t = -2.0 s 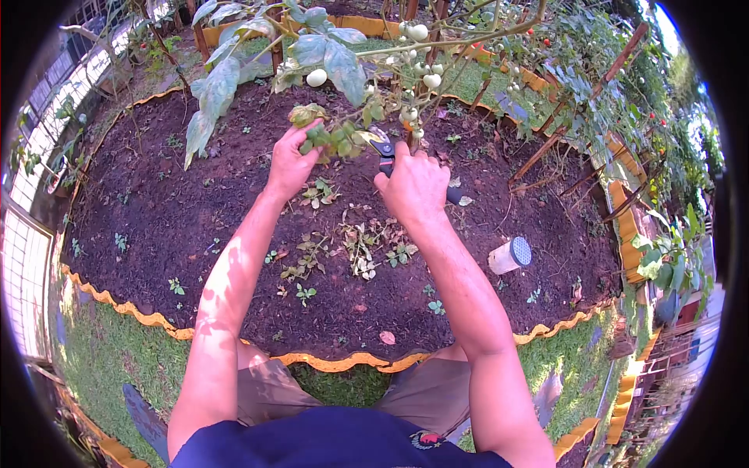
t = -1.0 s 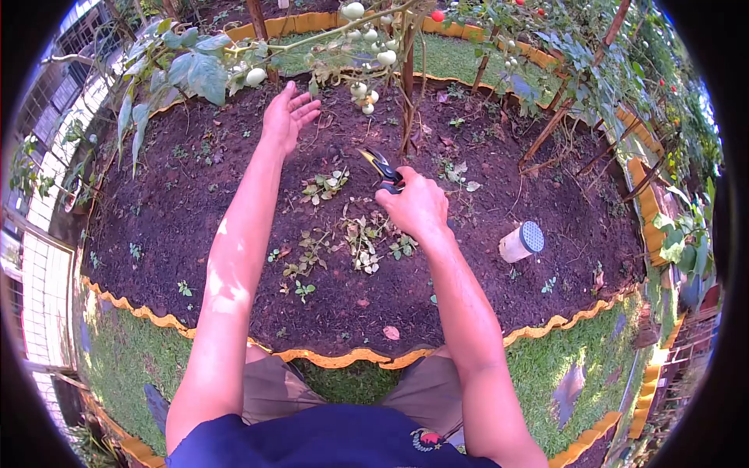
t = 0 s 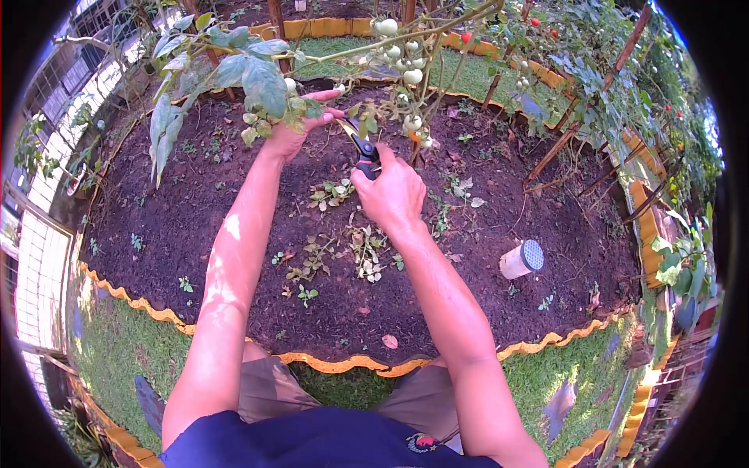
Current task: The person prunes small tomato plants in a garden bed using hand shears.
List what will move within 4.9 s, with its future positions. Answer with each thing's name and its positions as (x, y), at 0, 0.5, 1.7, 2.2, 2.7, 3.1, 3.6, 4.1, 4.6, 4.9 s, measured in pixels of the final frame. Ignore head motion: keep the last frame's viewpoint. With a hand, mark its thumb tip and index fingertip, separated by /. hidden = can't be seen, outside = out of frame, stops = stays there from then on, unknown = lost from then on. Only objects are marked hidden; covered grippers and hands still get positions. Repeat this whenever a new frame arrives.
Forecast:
black hand pruning shears: (369, 157) (357, 150) (376, 170) (371, 203) (310, 196) (286, 177) (277, 166) (279, 165) (313, 219) (352, 249)
pale green leafy tomato sprig: (260, 126) (260, 126) (265, 119) (259, 87) (171, 143) (153, 151) (162, 146) (170, 144) (207, 136) (251, 151)
left hand: (336, 117)/(339, 92) (336, 126)/(341, 100) (336, 114)/(335, 91) (291, 102)/(281, 71) (228, 136)/(249, 100) (219, 125)/(252, 103) (221, 123)/(243, 108) (229, 125)/(249, 109) (238, 118)/(258, 113) (253, 139)/(271, 138)
right hand: (361, 173)/(382, 152) (350, 167)/(370, 151) (367, 185)/(383, 172) (358, 208)/(374, 192) (293, 206)/(309, 182) (271, 187)/(289, 169) (257, 170)/(279, 156) (258, 170)/(279, 158) (298, 230)/(321, 211) (342, 263)/(360, 241)

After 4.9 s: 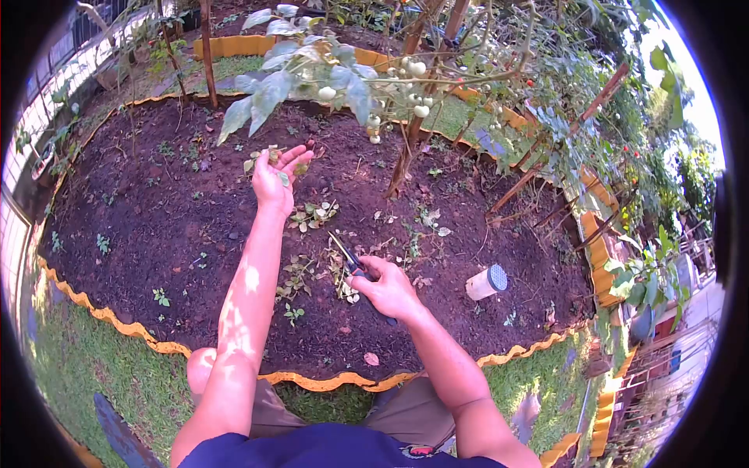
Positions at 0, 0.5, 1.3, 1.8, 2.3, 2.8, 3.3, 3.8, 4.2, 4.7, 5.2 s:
black hand pruning shears: (357, 268) (387, 267) (405, 252) (441, 193) (436, 188) (445, 200) (455, 202) (417, 217) (404, 202) (409, 195) (409, 211)
withered brown leaf sprig: hidden (359, 126) (364, 115) (374, 129) (371, 130) (351, 118) (340, 184) hidden hidden hidden hidden
small yellow-green leaf cutting: hidden hidden hidden hidden hidden hidden hidden (370, 135) (375, 155) (376, 163) (350, 172)
left hand: (264, 151)/(284, 152) (326, 184)/(321, 172) (394, 129)/(397, 118) (408, 144)/(406, 133) (406, 147)/(404, 137) (372, 126)/(369, 118) (328, 164)/(329, 148) (376, 130)/(380, 116) (386, 149)/(387, 144) (388, 152)/(389, 148) (354, 171)/(353, 167)
right hand: (351, 280)/(361, 261) (383, 278)/(386, 264) (401, 264)/(407, 246) (436, 209)/(452, 190) (428, 202)/(445, 190) (440, 215)/(449, 203) (450, 215)/(454, 207) (415, 228)/(416, 218) (398, 213)/(404, 207) (403, 206)/(411, 204) (405, 222)/(409, 223)

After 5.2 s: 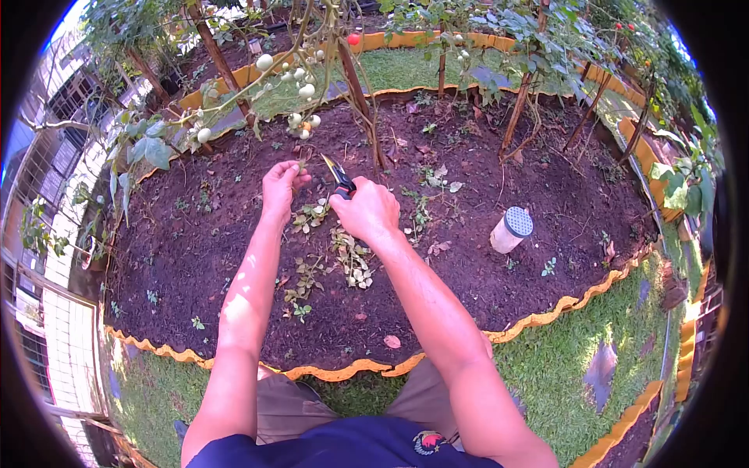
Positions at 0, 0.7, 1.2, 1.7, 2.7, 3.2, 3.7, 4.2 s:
black hand pruning shears: (345, 186) (372, 173) (416, 150) (433, 153) (392, 107) (385, 92) (390, 91) (398, 92)
left hand: (300, 167)/(302, 162) (314, 264)/(312, 242) (371, 205)/(381, 189) (360, 3)/(356, 2) (325, 38)/(322, 32) (337, 36)/(332, 30) (344, 23)/(341, 19) (335, 17)/(336, 18)
right hand: (340, 198)/(355, 197) (365, 181)/(379, 178) (407, 155)/(414, 159) (430, 152)/(430, 160) (373, 88)/(374, 98) (368, 70)/(364, 82) (372, 70)/(368, 79) (383, 75)/(376, 80)

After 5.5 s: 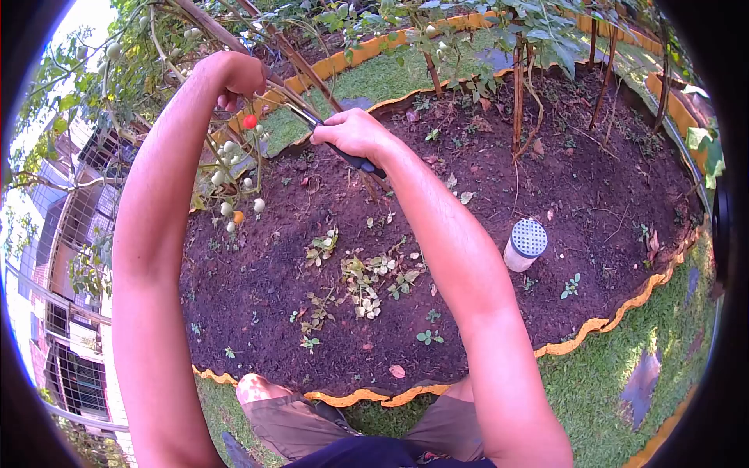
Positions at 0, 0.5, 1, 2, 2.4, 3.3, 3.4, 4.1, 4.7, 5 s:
black hand pruning shears: (339, 143) (308, 145) (298, 148) (392, 205) (431, 196) (370, 208) (362, 206) (247, 212) (116, 125) (113, 129)
green tomato shoot: hidden hidden hidden hidden hidden hidden hidden (17, 219) (73, 67) (92, 49)
left hand: (245, 94)/(256, 94) (236, 93)/(265, 98) (230, 99)/(265, 101) (300, 68)/(296, 69) (369, 176)/(375, 145) (299, 334)/(304, 315) (290, 332)/(297, 317) (57, 256)/(40, 245) (49, 122)/(50, 118) (48, 124)/(51, 122)
right hand: (314, 141)/(322, 138) (291, 146)/(301, 142) (275, 140)/(284, 143) (376, 193)/(378, 197) (414, 175)/(415, 178) (348, 191)/(357, 188) (343, 194)/(353, 193) (217, 199)/(233, 182) (86, 130)/(117, 115) (83, 133)/(112, 119)

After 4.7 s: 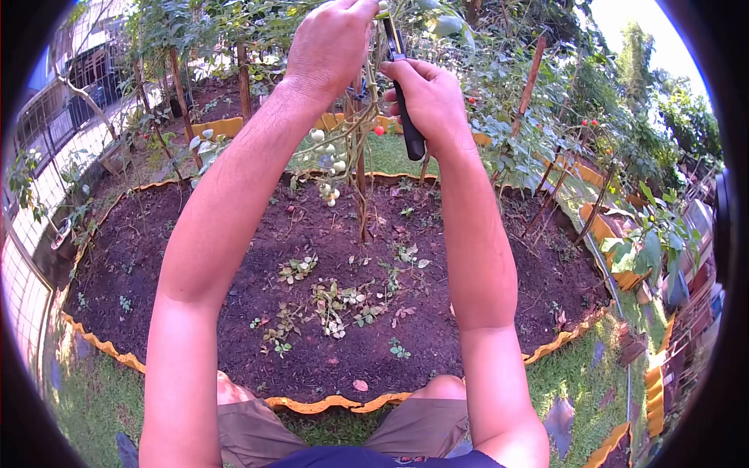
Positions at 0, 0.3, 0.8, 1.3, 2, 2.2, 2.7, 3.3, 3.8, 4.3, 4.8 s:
black hand pruning shears: (403, 94) (407, 95) (474, 189) (519, 225) (430, 226) (394, 250) (371, 253) (362, 240) (363, 236) (365, 234) (365, 250)
green tomato shoot: (380, 9) (377, 10) (340, 238) (344, 292) stops
left hand: (369, 19)/(365, 15) (361, 15)/(357, 15) (339, 247)/(339, 233) (307, 331)/(315, 308) (310, 277)/(314, 258) (334, 238)/(339, 214) (350, 218)/(349, 200) (355, 205)/(354, 201) (353, 206)/(351, 205) (350, 210)/(349, 209) (330, 221)/(327, 222)
right hand: (388, 69)/(387, 81) (388, 69)/(388, 81) (473, 165)/(466, 160) (526, 208)/(515, 196) (426, 211)/(420, 217) (387, 236)/(388, 244) (368, 239)/(365, 248) (360, 222)/(357, 232) (360, 222)/(358, 230) (358, 220)/(357, 226) (357, 244)/(357, 250)

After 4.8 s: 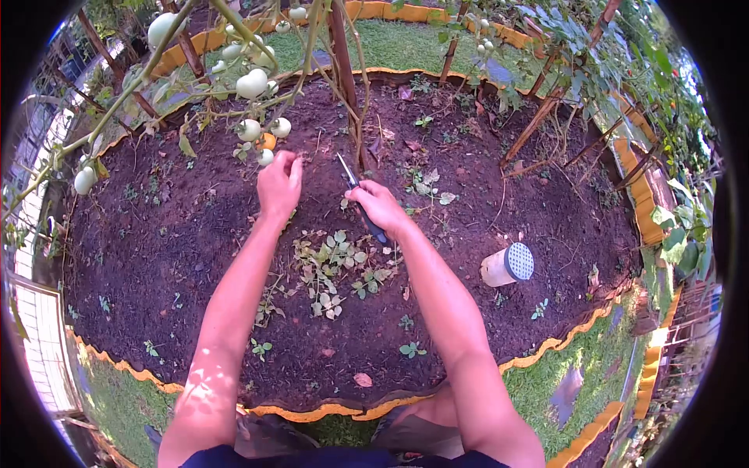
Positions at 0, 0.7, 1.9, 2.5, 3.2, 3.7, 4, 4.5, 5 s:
black hand pruning shears: (362, 201) (359, 320) (312, 388) (315, 400) outside outside outside hidden hidden
left hand: (300, 160)/(296, 161) (278, 304)/(268, 303) (271, 362)/(267, 343) (239, 379)/(240, 371) (90, 398)/(92, 391) unknown
right hand: (348, 194)/(350, 199) (347, 336)/(342, 307) (305, 403)/(298, 371) (304, 412)/(302, 386) outside outside outside unknown

